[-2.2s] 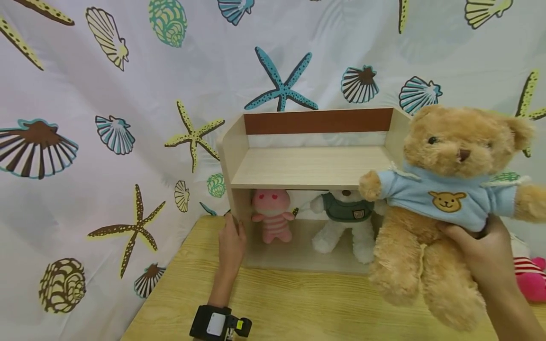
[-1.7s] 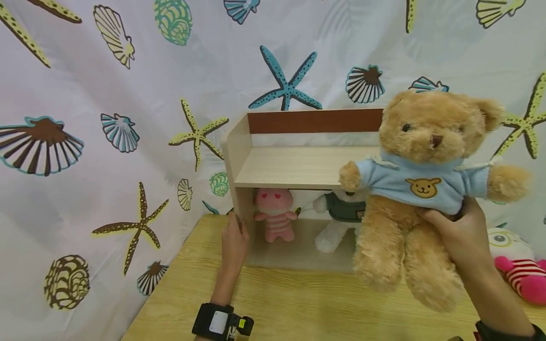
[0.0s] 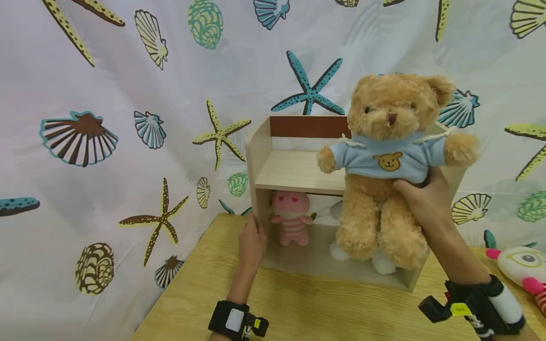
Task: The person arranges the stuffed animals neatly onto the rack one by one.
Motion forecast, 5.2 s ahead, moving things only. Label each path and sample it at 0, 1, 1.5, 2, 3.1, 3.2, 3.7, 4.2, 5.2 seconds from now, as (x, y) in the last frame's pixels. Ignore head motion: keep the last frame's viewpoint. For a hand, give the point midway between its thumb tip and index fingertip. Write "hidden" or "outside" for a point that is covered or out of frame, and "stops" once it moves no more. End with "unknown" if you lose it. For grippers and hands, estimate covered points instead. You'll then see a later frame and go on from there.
brown teddy bear in blue hoodie: (389, 163) (371, 142) (364, 132) (355, 125) (328, 119) (326, 118) (319, 115) (314, 114) (306, 114)
right hand: (394, 166) (373, 147) (367, 139) (357, 131) (334, 127) (332, 126) (327, 124) (323, 123) (315, 122)

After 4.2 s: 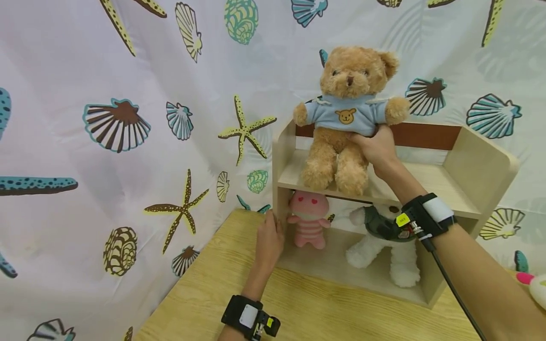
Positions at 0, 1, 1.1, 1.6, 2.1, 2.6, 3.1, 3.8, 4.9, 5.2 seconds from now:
brown teddy bear in blue hoodie: (346, 117) (336, 117) stops
right hand: (353, 127) (344, 126) (343, 126) (341, 126) (340, 131) (341, 135) (362, 138) (377, 148) (426, 169) (436, 174)

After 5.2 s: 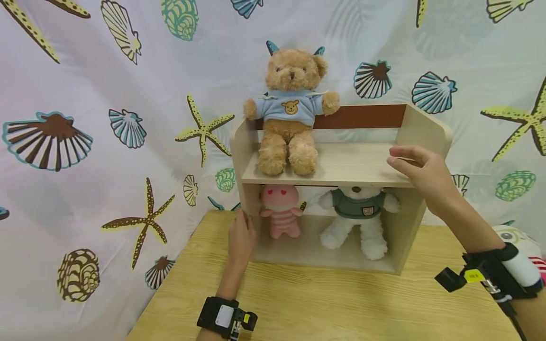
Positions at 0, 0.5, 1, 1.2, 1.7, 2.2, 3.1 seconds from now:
right hand: (384, 155) (401, 166) (414, 178) (419, 183) (439, 195) (446, 205) (479, 218)

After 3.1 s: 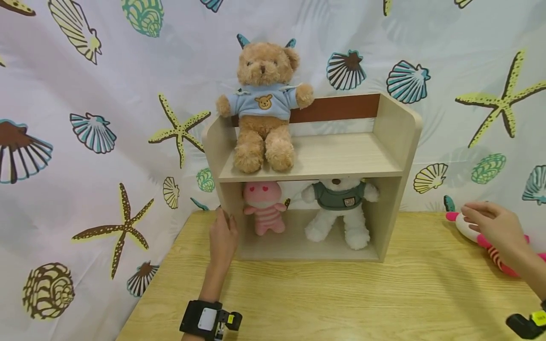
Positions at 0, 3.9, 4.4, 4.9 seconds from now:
pink and white panda plush with yellow glasses: (480, 236) hidden hidden (485, 213)

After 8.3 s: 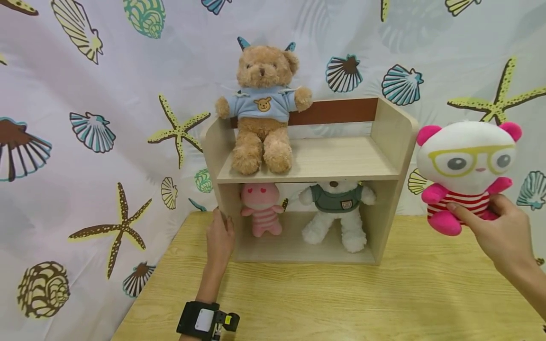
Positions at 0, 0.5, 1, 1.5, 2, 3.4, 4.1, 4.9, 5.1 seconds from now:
pink and white panda plush with yellow glasses: (467, 176) (465, 169) (454, 160) (439, 154) (431, 151) (394, 133) (378, 125) (370, 120) (369, 119)
right hand: (451, 201) (447, 193) (435, 185) (425, 179) (417, 175) (385, 158) (369, 150) (361, 144) (361, 142)

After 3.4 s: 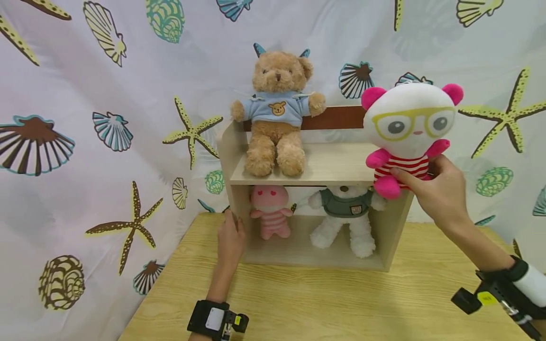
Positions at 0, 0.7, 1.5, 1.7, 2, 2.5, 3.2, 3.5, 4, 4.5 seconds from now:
pink and white panda plush with yellow glasses: (408, 138) (392, 131) (383, 125) (382, 124) (379, 124) (374, 122) (372, 119) stops
right hand: (398, 163) (382, 155) (374, 149) (374, 147) (372, 145) (368, 141) (367, 139) (365, 138) (364, 136) (363, 134)

